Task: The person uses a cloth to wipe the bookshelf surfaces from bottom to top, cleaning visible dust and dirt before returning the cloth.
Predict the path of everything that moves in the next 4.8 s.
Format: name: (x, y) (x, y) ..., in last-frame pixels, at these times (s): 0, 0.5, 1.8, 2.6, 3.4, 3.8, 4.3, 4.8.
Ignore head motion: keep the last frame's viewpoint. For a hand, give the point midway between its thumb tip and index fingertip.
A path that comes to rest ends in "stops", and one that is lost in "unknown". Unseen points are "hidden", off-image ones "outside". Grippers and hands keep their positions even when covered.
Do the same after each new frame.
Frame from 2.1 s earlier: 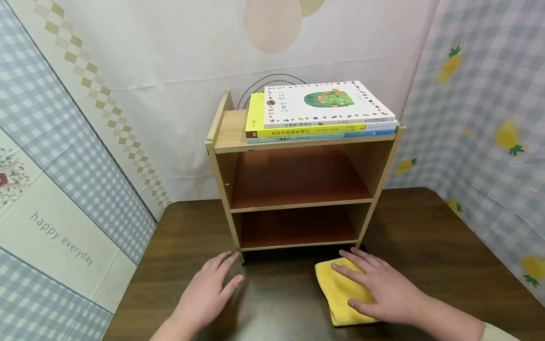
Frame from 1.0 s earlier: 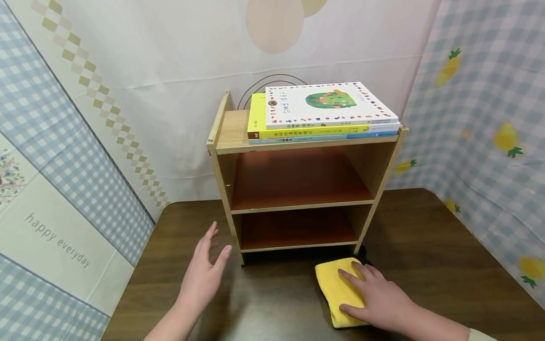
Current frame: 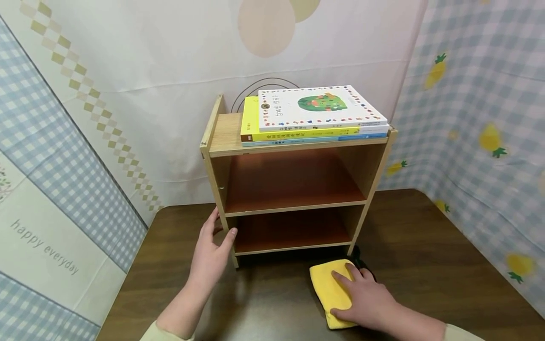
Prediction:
yellow and black cleaning cloth: (336, 294) (334, 292) (332, 288) (335, 281) (338, 263) stops
right hand: (332, 291) (333, 293) (335, 292) (338, 283) (341, 267) stops

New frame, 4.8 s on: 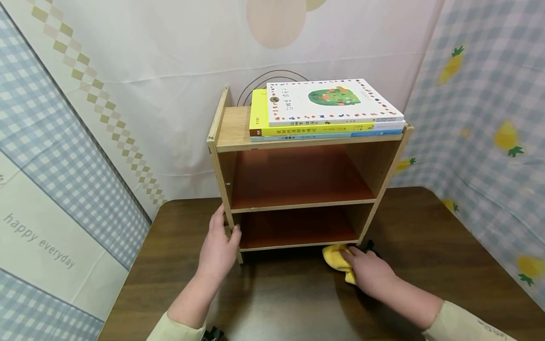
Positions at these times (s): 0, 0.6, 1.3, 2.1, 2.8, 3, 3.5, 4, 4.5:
yellow and black cleaning cloth: (342, 260) (341, 261) (340, 264) (329, 265) (314, 265) (307, 265) (293, 265) (280, 264) (269, 264)
right hand: (345, 264) (347, 261) (348, 264) (338, 264) (318, 265) (312, 264) (298, 265) (286, 263) (275, 262)

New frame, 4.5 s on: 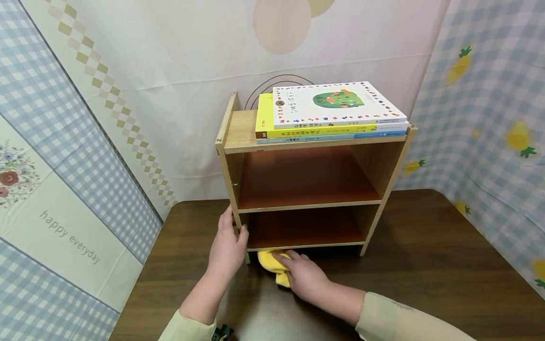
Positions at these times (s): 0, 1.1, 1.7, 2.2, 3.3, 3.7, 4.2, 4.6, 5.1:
yellow and black cleaning cloth: (275, 264) (261, 265) (259, 267) (259, 269) (273, 268) (300, 270) (332, 270) (348, 270) (369, 271)
right hand: (281, 263) (264, 262) (264, 267) (260, 271) (273, 270) (300, 272) (330, 273) (349, 274) (371, 275)

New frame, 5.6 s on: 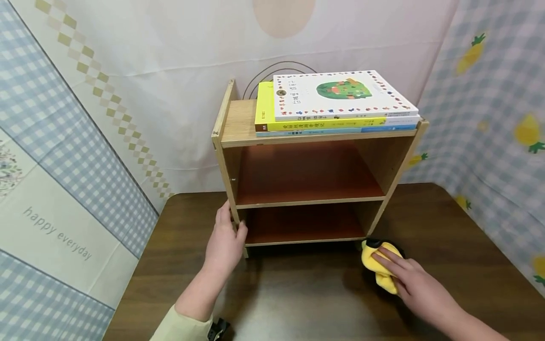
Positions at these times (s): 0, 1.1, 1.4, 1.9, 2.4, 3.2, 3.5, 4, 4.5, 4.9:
yellow and black cleaning cloth: (381, 264) (371, 255) (370, 255) (369, 259) (368, 262) (360, 264) (355, 264) (353, 269) (350, 267) (347, 250)
right hand: (384, 268) (372, 255) (370, 256) (367, 259) (367, 264) (362, 272) (353, 274) (354, 282) (353, 283) (352, 261)

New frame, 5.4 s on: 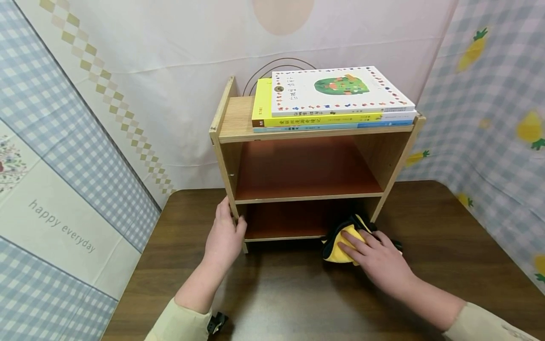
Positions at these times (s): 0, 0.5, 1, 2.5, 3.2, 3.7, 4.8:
yellow and black cleaning cloth: (350, 242) (350, 240) (347, 239) (328, 240) (314, 241) (301, 240) (280, 240)
right hand: (349, 250) (349, 245) (345, 245) (326, 245) (312, 246) (299, 248) (281, 248)

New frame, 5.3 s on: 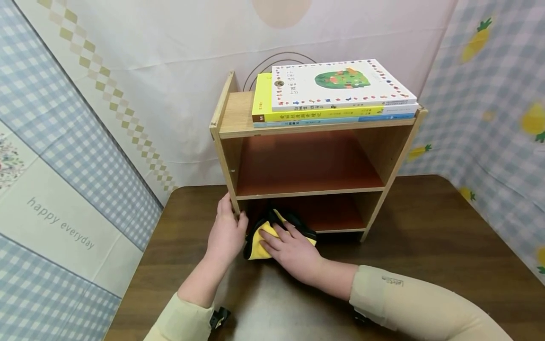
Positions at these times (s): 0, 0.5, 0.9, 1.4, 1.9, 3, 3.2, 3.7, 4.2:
yellow and black cleaning cloth: (272, 237) (268, 236) (266, 235) (267, 236) (264, 236) (258, 243) (255, 244) (253, 246) (252, 251)
left hand: (240, 201) (241, 202) (240, 202) (240, 203) (240, 201) (239, 183) stops
right hand: (273, 245) (268, 245) (270, 245) (270, 246) (271, 245) (263, 254) (260, 255) (255, 252) (254, 254)

